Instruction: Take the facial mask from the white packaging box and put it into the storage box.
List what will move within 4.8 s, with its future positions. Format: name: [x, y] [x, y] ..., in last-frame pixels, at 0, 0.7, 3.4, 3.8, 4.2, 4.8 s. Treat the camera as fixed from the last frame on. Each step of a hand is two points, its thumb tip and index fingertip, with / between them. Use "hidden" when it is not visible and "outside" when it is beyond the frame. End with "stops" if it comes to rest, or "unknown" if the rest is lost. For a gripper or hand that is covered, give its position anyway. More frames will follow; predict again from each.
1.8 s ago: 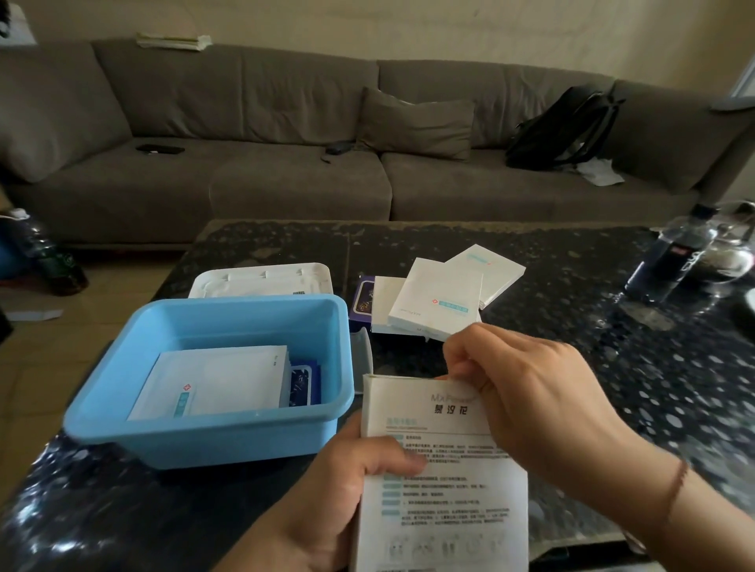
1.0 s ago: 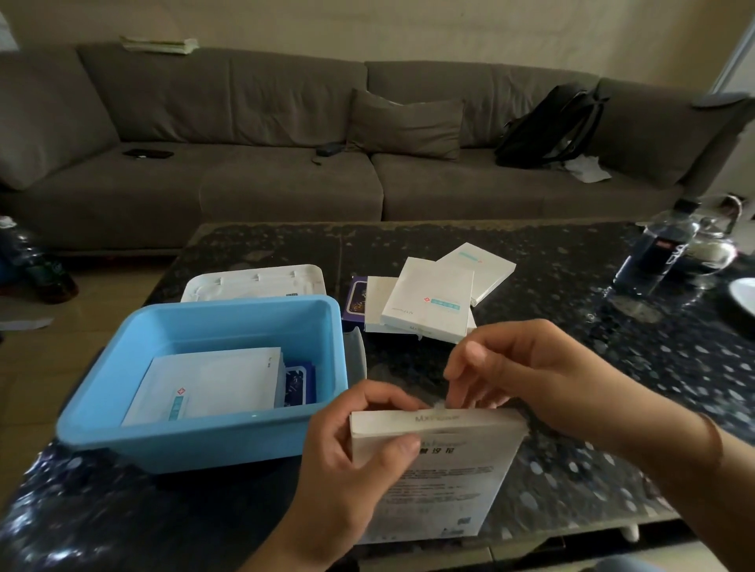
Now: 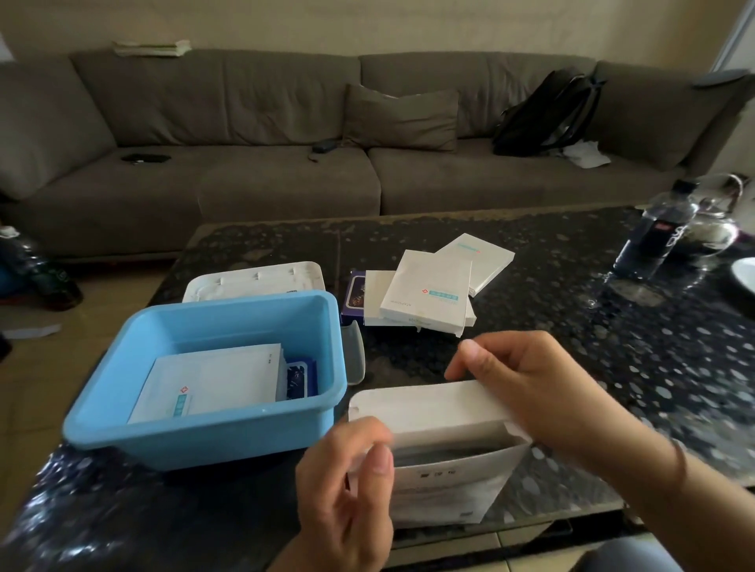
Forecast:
white facial mask packaging box: [439, 462] [452, 409] [451, 428] stops
white facial mask sachet: hidden hidden [398, 428] [291, 389] [229, 347] [222, 381]
left hand: [393, 422]/[402, 420] [379, 404]/[429, 397] [458, 496]/[406, 413] [143, 377]/[187, 348] [33, 305]/[46, 301] [194, 360]/[210, 346]
right hand: [457, 339]/[447, 381] [551, 371]/[549, 323] [645, 440]/[672, 342] [342, 371]/[335, 341] [260, 306]/[260, 299] [228, 366]/[237, 347]

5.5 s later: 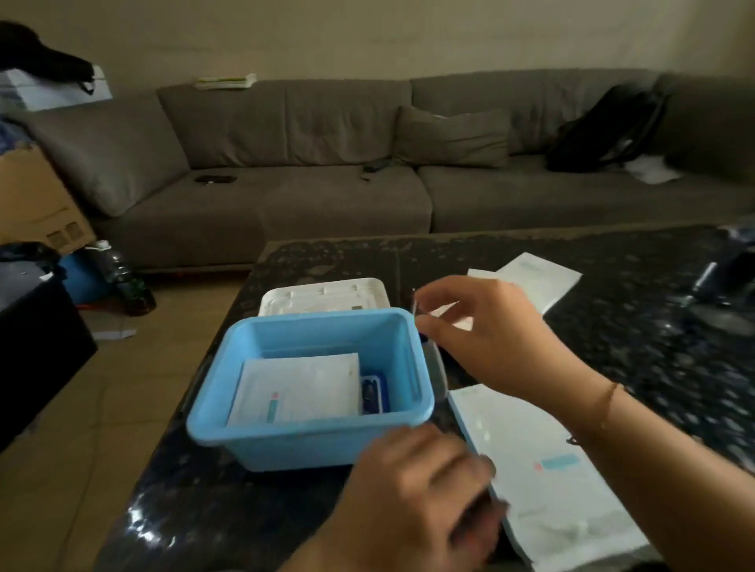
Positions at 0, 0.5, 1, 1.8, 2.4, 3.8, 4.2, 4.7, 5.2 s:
white facial mask packaging box: [537, 462] [527, 446] [528, 429] [535, 437] [537, 438] [523, 460] stops
white facial mask sachet: hidden hidden hidden hidden hidden [483, 409] [444, 365] [348, 331] [302, 387]
left hand: [494, 474]/[482, 468] [565, 523]/[558, 521] [574, 473]/[556, 472] [572, 472]/[556, 478] [573, 467]/[559, 473] [442, 384]/[465, 380] [396, 396]/[410, 381] [248, 351]/[231, 326] [225, 328]/[236, 311]
right hand: [414, 316]/[408, 294] [690, 556]/[684, 557] [575, 531]/[546, 470] [598, 520]/[575, 524] [589, 533]/[563, 495] [513, 437]/[513, 476] [461, 337]/[454, 335] [373, 311]/[372, 320] [321, 366]/[319, 367]

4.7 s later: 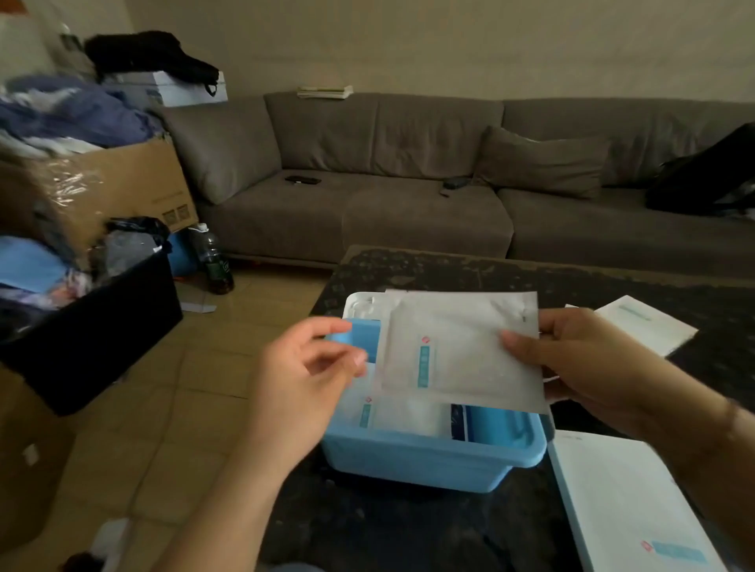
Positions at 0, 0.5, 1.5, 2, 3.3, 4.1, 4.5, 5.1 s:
white facial mask packaging box: [631, 509] [631, 509] [631, 509] [631, 509] [630, 483] [637, 504] [633, 539] [633, 539]
white facial mask sachet: [460, 351] [391, 395] [409, 401] [398, 406] stops
white facial mask sachet: hidden hidden hidden hidden hidden outside outside [667, 515]
left hand: [368, 354]/[357, 327] [336, 325]/[349, 312] [380, 362]/[386, 366] outside [678, 488]/[654, 504] [684, 569]/outside [678, 562]/[734, 566] [606, 482]/[621, 471]
right hand: [494, 336]/[489, 344] [417, 380]/[413, 380] [441, 411]/[439, 406] [691, 444]/[674, 424] outside/[673, 550] outside outside [701, 511]/[683, 556]

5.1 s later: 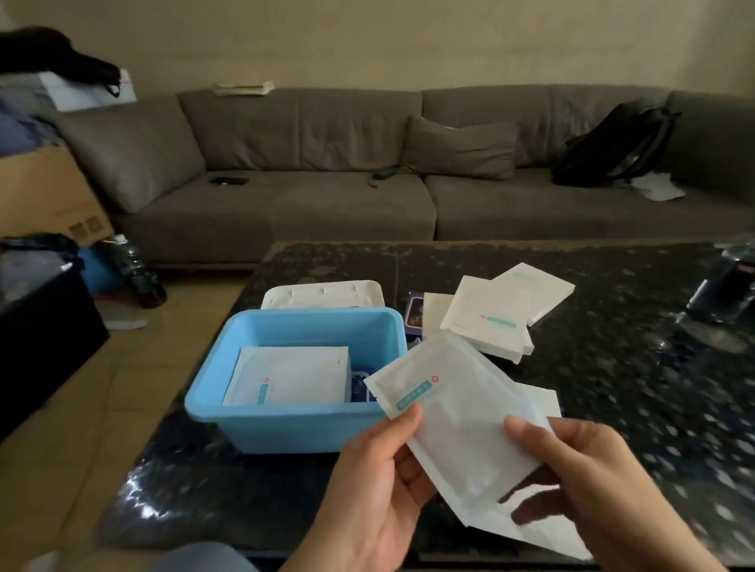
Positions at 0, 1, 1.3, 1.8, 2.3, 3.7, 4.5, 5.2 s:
white facial mask packaging box: [531, 495] [531, 495] [531, 495] [531, 495] [531, 495] [524, 424] [544, 418] [525, 450]
white facial mask sachet: [460, 425] [297, 326] [289, 339] [293, 374] [294, 376] [288, 381] stops
left hand: [431, 411]/[449, 401] [229, 351]/[263, 345] [195, 304]/[196, 293] [277, 365]/[295, 350] [292, 392]/[305, 338] [513, 417]/[507, 435] [529, 387]/[523, 404] [538, 508]/[533, 491]
right hand: [497, 420]/[484, 457] [370, 323]/[358, 337] [336, 322]/[331, 332] [315, 363]/[321, 359] [311, 399]/[323, 366] [616, 478]/[603, 475] [557, 478]/[542, 469] [634, 471]/[615, 464]

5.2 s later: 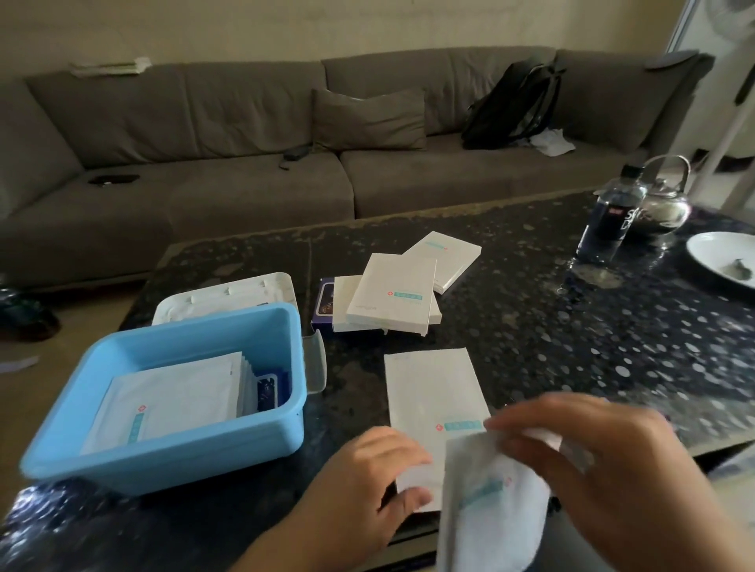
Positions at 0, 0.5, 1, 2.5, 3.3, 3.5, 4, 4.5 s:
white facial mask sachet: [493, 507] [362, 386] [294, 372] [161, 355] [171, 395] [171, 397] [173, 400] [178, 403]
left hand: [436, 481]/[437, 462] [326, 366]/[354, 354] [256, 360]/[288, 347] [81, 327]/[106, 343] [141, 383]/[152, 353] [145, 393]/[155, 356] [117, 448]/[164, 361] [103, 454]/[171, 368]
right hand: [500, 434]/[480, 433] [432, 276]/[413, 294] [316, 428]/[331, 474] [218, 329]/[216, 348] [193, 390]/[211, 391] [209, 395]/[223, 396] [208, 386]/[219, 348] [188, 415]/[195, 356]

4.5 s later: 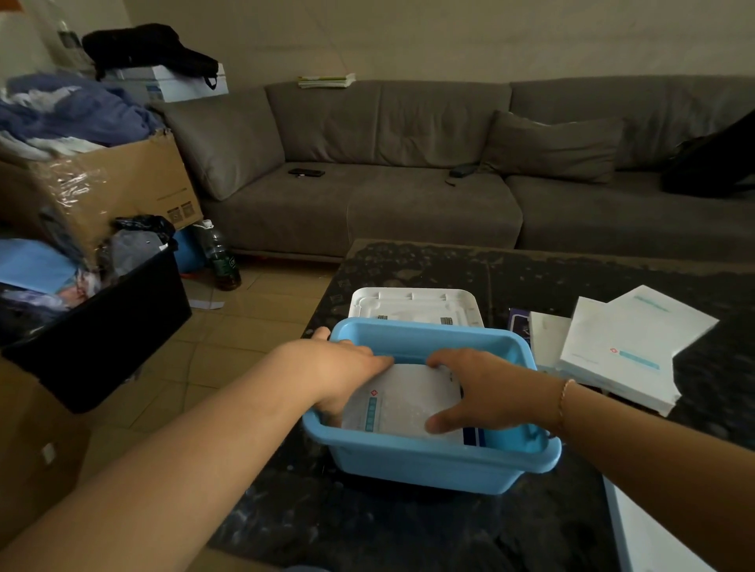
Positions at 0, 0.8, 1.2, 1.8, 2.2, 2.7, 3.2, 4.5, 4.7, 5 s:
white facial mask packaging box: [655, 533] [655, 533] [701, 520] [740, 509] outside [669, 454] stops
white facial mask sachet: hidden hidden hidden hidden outside outside [669, 444] [413, 398] stops
left hand: [336, 426]/[390, 364] outside outside [753, 507]/[726, 519] outside/[736, 571] outside [628, 414]/[634, 395] [381, 379]/[390, 350] [387, 394]/[394, 356] [373, 402]/[391, 354]
right hand: [419, 420]/[417, 361] [726, 426]/[720, 403] outside outside outside outside outside/[715, 436] [429, 363]/[426, 354] [420, 366]/[425, 351] [447, 399]/[446, 336]

